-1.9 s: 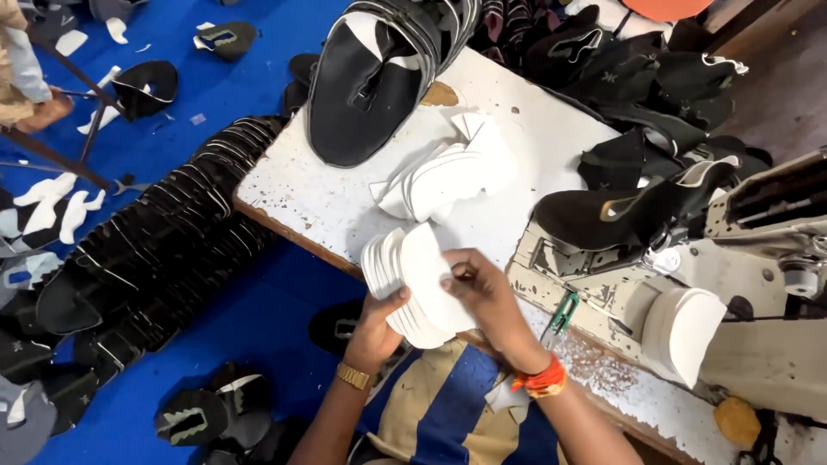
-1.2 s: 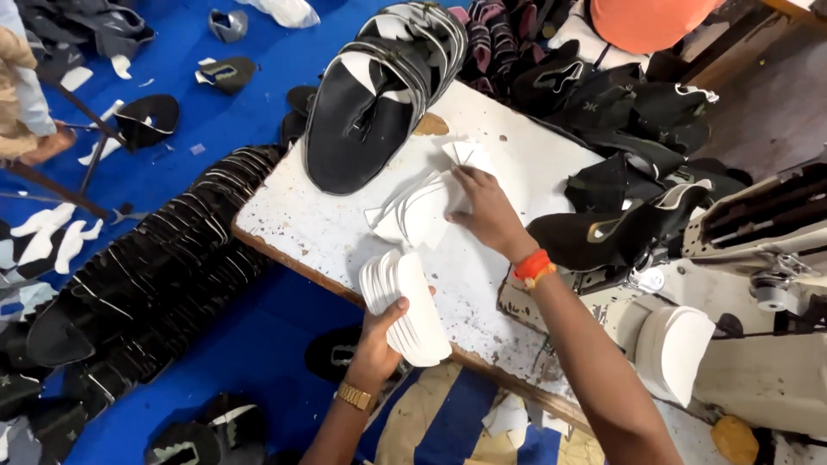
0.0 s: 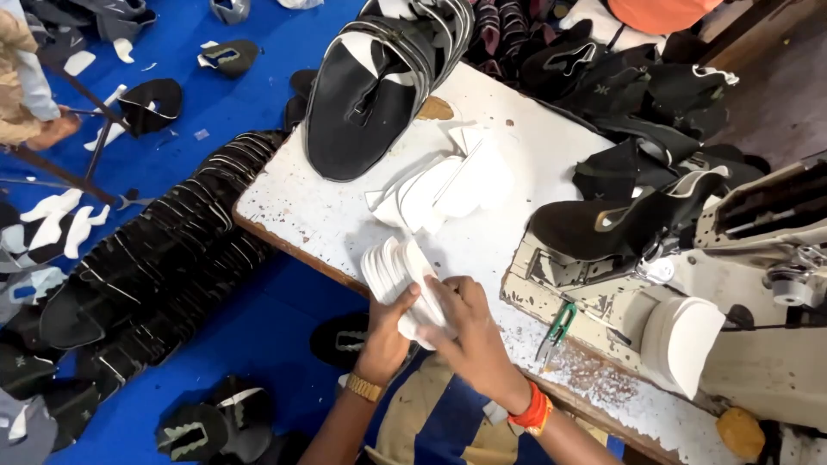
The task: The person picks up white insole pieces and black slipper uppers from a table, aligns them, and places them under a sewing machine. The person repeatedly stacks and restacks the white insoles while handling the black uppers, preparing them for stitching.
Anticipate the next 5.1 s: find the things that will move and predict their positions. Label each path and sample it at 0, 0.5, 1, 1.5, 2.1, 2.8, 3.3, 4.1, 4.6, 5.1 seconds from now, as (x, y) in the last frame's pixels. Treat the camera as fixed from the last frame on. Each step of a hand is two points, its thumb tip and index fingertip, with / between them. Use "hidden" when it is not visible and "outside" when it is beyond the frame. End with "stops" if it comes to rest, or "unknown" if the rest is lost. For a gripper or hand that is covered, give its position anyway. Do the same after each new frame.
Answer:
stack of white insole pieces: (406, 287) (471, 278) (481, 281) (481, 284) (484, 280) (486, 287) (471, 296) (323, 297) (329, 277) (315, 307)
left hand: (416, 291)/(409, 260) (444, 289)/(364, 228) (476, 316)/(482, 239) (474, 317)/(475, 240) (479, 318)/(483, 231) (479, 315)/(470, 230) (463, 323)/(462, 254) (323, 317)/(291, 298) (381, 356)/(365, 329) (312, 324)/(282, 299)
right hand: (417, 334)/(431, 279) (491, 317)/(502, 255) (477, 318)/(503, 256) (475, 314)/(516, 244) (475, 318)/(516, 243) (475, 323)/(522, 255) (461, 323)/(501, 278) (338, 312)/(349, 276) (337, 292)/(361, 282) (326, 329)/(336, 284)

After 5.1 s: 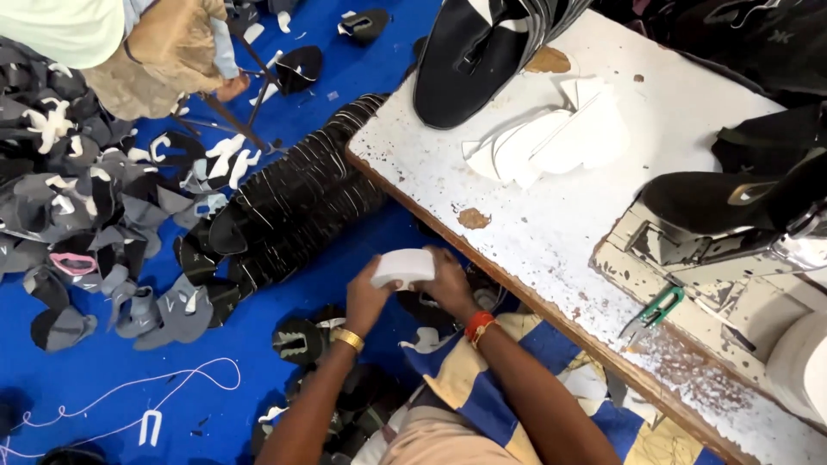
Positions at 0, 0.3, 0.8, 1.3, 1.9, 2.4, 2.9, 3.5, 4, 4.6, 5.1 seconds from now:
stack of white insole pieces: (404, 266) (417, 258) (386, 278) (399, 261) (372, 239) (384, 276) (409, 260) (385, 259) (390, 285) (390, 262) (386, 277)
left hand: (400, 281)/(378, 255) (420, 299)/(408, 274) (385, 303)/(357, 253) (407, 272)/(373, 255) (377, 247)/(342, 247) (379, 285)/(367, 257) (408, 294)/(406, 276) (391, 263)/(390, 258) (392, 310)/(369, 270) (395, 280)/(361, 256) (377, 288)/(365, 247)
right hand: (411, 288)/(425, 248) (421, 272)/(439, 257) (397, 299)/(401, 258) (410, 268)/(418, 245) (391, 294)/(381, 280) (393, 293)/(406, 262) (415, 266)/(432, 253) (385, 315)/(391, 273) (415, 250)/(406, 246) (417, 260)/(413, 250) (402, 296)/(417, 244)

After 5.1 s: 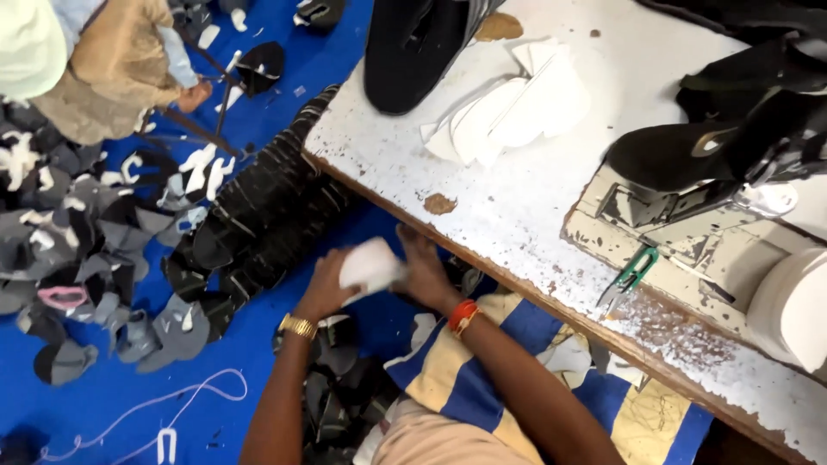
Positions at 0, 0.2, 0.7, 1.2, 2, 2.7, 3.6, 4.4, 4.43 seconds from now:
stack of white insole pieces: (370, 267) (370, 270) (375, 260) (390, 247) (550, 315) outside outside outside outside
loose pile of white insole pieces: (507, 105) (507, 105) (507, 105) (507, 105) (507, 105) (507, 105) (507, 105) (555, 113) (558, 113)
left hand: (362, 280)/(346, 240) (367, 297)/(366, 254) (372, 275)/(344, 245) (415, 313)/(399, 289) (557, 335)/(535, 257) outside outside (545, 145)/(495, 81) (546, 148)/(500, 88)
right hand: (387, 285)/(396, 231) (386, 301)/(386, 247) (383, 287)/(396, 246) (397, 262)/(421, 250) (557, 330)/(596, 282) outside outside (643, 377)/(647, 359) (636, 373)/(639, 354)

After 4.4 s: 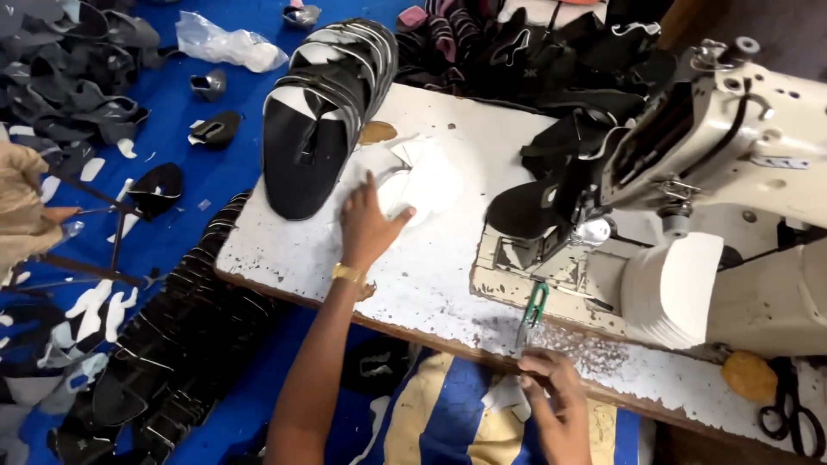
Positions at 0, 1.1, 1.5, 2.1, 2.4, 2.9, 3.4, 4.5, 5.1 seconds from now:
loose pile of white insole pieces: (416, 183) (393, 231) (316, 256) stops
thinner stack of white insole pieces: hidden hidden (373, 266) (375, 332) (379, 339) (381, 366) (368, 359) (381, 355) (384, 356)
left hand: (412, 213)/(363, 172) (429, 266)/(379, 227) (385, 295)/(349, 251) (339, 294)/(360, 279) (340, 296)/(362, 280) (356, 310)/(406, 306) (350, 311)/(371, 291) (366, 311)/(386, 295) (371, 314)/(390, 298)
right hand: (528, 382)/(526, 365) (432, 228)/(453, 186) (393, 303)/(396, 263) (451, 224)/(470, 189) (459, 220)/(465, 202) (383, 311)/(377, 299) (451, 234)/(462, 206) (439, 243)/(451, 225) (437, 248)/(451, 226)

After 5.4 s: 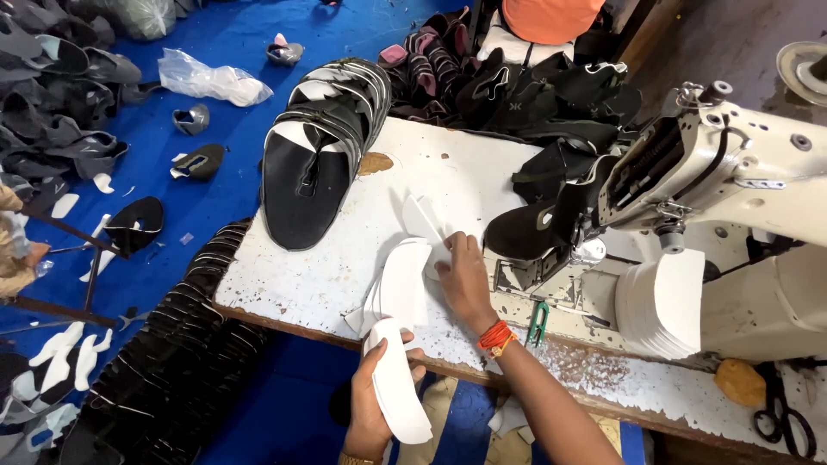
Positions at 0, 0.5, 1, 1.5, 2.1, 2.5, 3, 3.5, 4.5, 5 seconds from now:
thinner stack of white insole pieces: (397, 382) (380, 386) (382, 391) (382, 390) (368, 388) (370, 386) (358, 374) (363, 372) (354, 352) (348, 366)
few white half-moon insole pieces: hidden hidden hidden hidden hidden hidden (395, 256) (398, 247) (433, 231) (433, 231)
left hand: (382, 339)/(396, 321) (355, 335)/(389, 316) (367, 356)/(367, 321) (370, 357)/(369, 320) (367, 373)/(369, 318) (371, 376)/(373, 313) (355, 357)/(347, 305) (357, 353)/(356, 303) (310, 337)/(354, 301) (301, 339)/(330, 311)
right hand: (439, 266)/(449, 248) (414, 345)/(409, 334) (400, 288)/(406, 224) (392, 319)/(385, 256) (392, 330)/(379, 289) (395, 316)/(381, 291) (400, 303)/(380, 275) (397, 319)/(373, 274) (383, 380)/(363, 361) (394, 317)/(388, 284)

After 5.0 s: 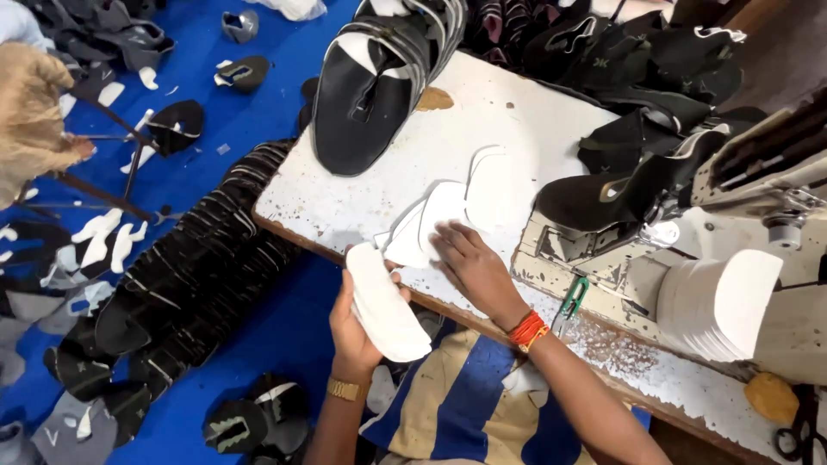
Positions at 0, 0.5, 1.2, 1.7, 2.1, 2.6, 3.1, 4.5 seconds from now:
loose pile of white insole pieces: (425, 227) (425, 227) (425, 227) (425, 227) (425, 227) (425, 227) (425, 227) (405, 268)
thinner stack of white insole pieces: (384, 305) (394, 317) (397, 330) (388, 315) (387, 323) (391, 318) (384, 321) (385, 325)
left hand: (343, 270)/(375, 248) (363, 272)/(381, 246) (368, 291)/(382, 268) (362, 288)/(359, 257) (364, 291)/(359, 260) (364, 288)/(364, 263) (364, 293)/(358, 260) (358, 292)/(355, 266)
right hand: (435, 268)/(435, 233) (484, 230)/(470, 222) (424, 244)/(428, 199) (446, 246)/(441, 234) (430, 266)/(416, 247) (443, 241)/(435, 219) (419, 283)/(404, 243) (425, 307)/(429, 260)

